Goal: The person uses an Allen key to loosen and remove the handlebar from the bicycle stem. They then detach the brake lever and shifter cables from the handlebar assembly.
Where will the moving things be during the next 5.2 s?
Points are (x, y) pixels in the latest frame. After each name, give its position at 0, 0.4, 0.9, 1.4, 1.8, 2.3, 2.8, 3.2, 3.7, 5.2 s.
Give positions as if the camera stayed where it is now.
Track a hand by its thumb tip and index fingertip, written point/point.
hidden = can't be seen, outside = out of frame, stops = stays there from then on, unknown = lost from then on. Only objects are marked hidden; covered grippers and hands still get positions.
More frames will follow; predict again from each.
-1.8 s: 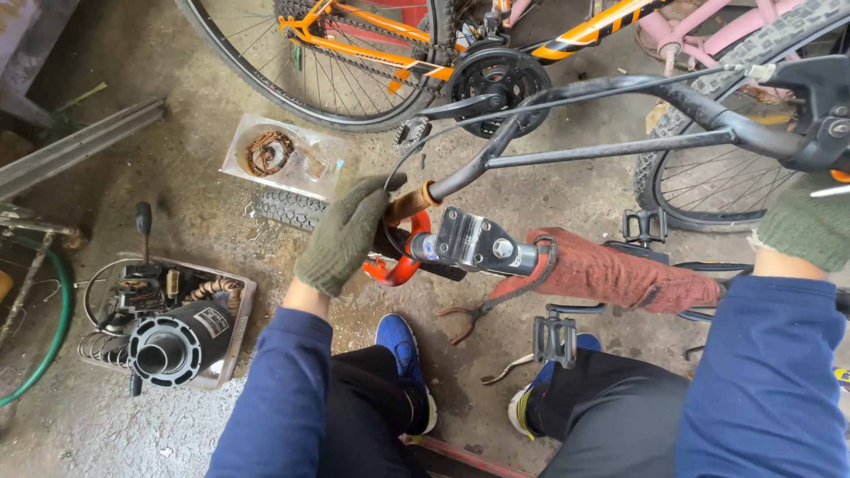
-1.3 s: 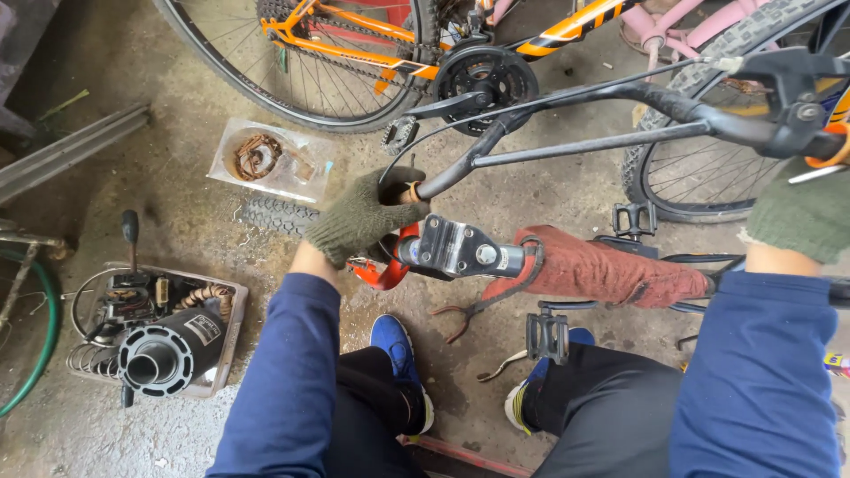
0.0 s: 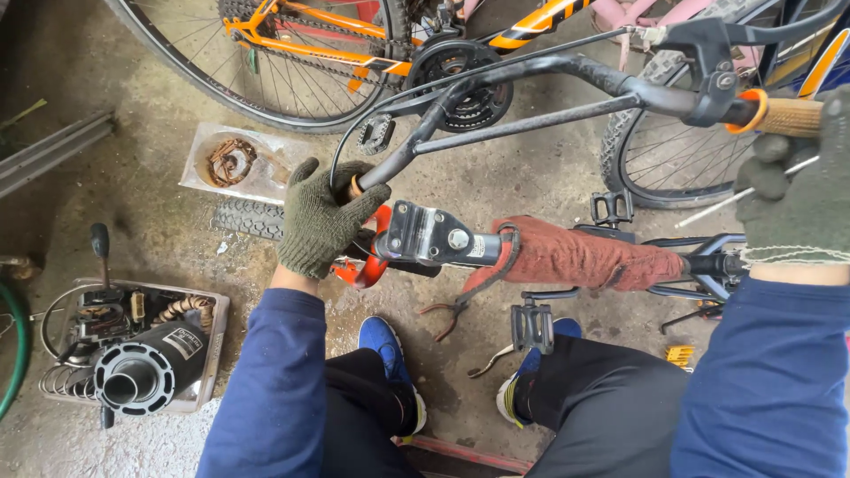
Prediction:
black handlebar with orange grips: (525, 65) (533, 47) (513, 114) (421, 140) (411, 150) (394, 174) (391, 175) (388, 176) (380, 171) (337, 133)
long silver Allen key: (746, 193) (752, 187) (694, 167) (565, 152) (523, 159) (507, 201) (491, 195) (488, 192) (461, 191) (488, 185)
left hand: (382, 194)/(371, 172) (379, 197)/(361, 160) (306, 157)/(314, 152) (263, 173)/(243, 158) (296, 201)/(266, 182) (402, 180)/(403, 126) (395, 183)/(394, 168) (384, 167)/(384, 156) (376, 194)/(379, 158) (283, 160)/(276, 131)
right hand: outside/(791, 101) (828, 131)/(816, 153) (632, 131)/(679, 109) (498, 140)/(510, 127) (474, 160)/(482, 125) (458, 211)/(467, 187) (454, 200)/(452, 162) (457, 186)/(464, 147) (445, 204)/(429, 148) (473, 196)/(461, 158)

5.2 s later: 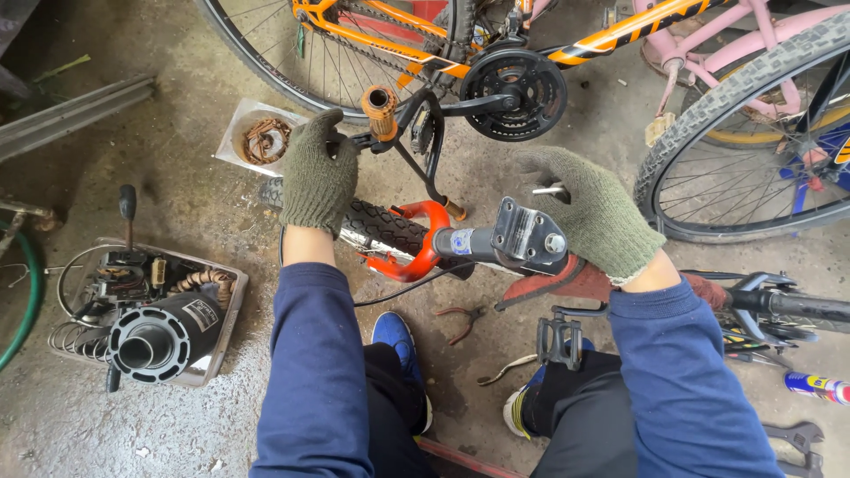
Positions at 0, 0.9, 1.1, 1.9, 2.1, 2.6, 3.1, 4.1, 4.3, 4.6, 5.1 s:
black handlebar with orange grips: (428, 119) (432, 113) (432, 110) (438, 130) (456, 154) stops
long silver Allen key: (549, 191) (564, 171) (562, 171) (566, 170) (568, 171) (558, 172) (682, 209) (395, 249) (413, 246) (408, 241) (415, 228)
left hand: (343, 141)/(338, 111) (371, 107)/(320, 101) (368, 135)/(332, 105) (398, 174)/(387, 152) (398, 177)/(389, 152) (393, 154)/(388, 133) (591, 272)/(607, 249) (378, 252)/(365, 210) (382, 247)/(382, 211) (382, 243)/(383, 215) (402, 233)/(409, 212)
right hand: (531, 200)/(524, 161) (541, 162)/(526, 156) (540, 165)/(528, 160) (547, 165)/(532, 158) (546, 164)/(531, 156) (633, 134)/(599, 124) (766, 283)/(839, 320) (555, 299)/(550, 284) (576, 235)/(602, 207) (552, 208)/(558, 171) (561, 211)/(551, 177)

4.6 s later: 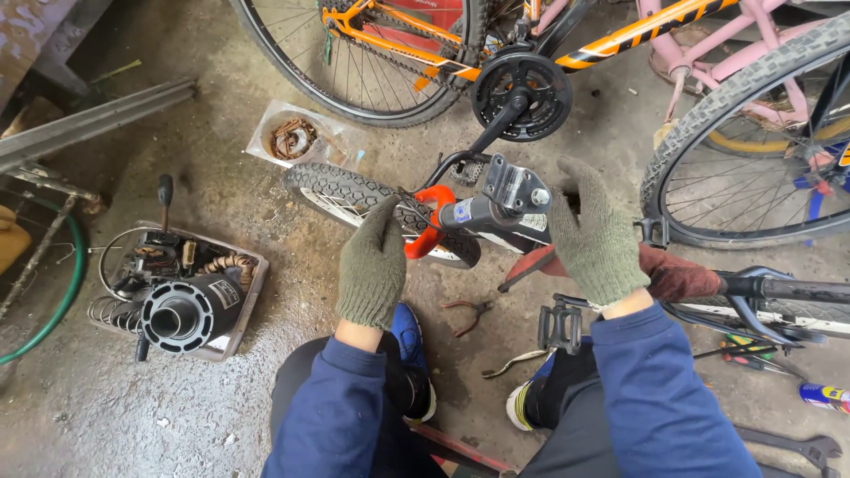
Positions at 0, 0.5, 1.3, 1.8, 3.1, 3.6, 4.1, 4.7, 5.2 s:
long silver Allen key: (416, 208) (427, 207) (436, 211) (429, 212) (431, 245) stops
left hand: (395, 221)/(397, 197) (415, 216)/(423, 200) (429, 214)/(437, 205) (436, 217)/(429, 195) (410, 235)/(419, 196) (429, 266)/(427, 226) (647, 345)/(646, 313) (663, 409)/(659, 414) outside
right hand: (554, 196)/(560, 161) (561, 197)/(553, 166) (563, 209)/(553, 176) (560, 195)/(559, 160) (560, 201)/(558, 167) (580, 219)/(596, 195) (624, 313)/(655, 273) (730, 473)/(757, 451) outside

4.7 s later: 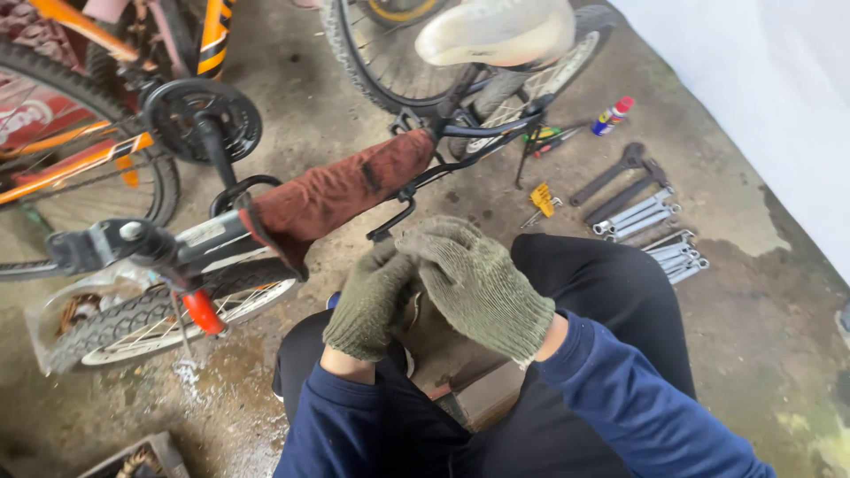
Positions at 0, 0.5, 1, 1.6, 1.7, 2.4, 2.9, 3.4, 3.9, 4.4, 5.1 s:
black stem clamp plate: hidden hidden (565, 237) (565, 237) (565, 237) (565, 237) (552, 232) (553, 185) (459, 188) (389, 242) (375, 212)
left hand: (415, 259)/(421, 264) (543, 263)/(535, 248) (578, 220)/(569, 209) (563, 199)/(565, 181) (564, 197)/(564, 166) (543, 246)/(546, 193) (500, 286)/(495, 263) (481, 272)/(473, 247) (432, 199)/(431, 195) (381, 232)/(380, 221) (382, 215)/(372, 202)
right hand: (427, 268)/(405, 243) (635, 224)/(607, 246) (715, 241)/(704, 249) (754, 301)/(754, 291) (720, 286)/(720, 282) (561, 254)/(566, 253) (541, 255)/(550, 268) (536, 215)/(529, 226) (453, 204)/(457, 205) (396, 238)/(398, 236) (426, 200)/(419, 193)

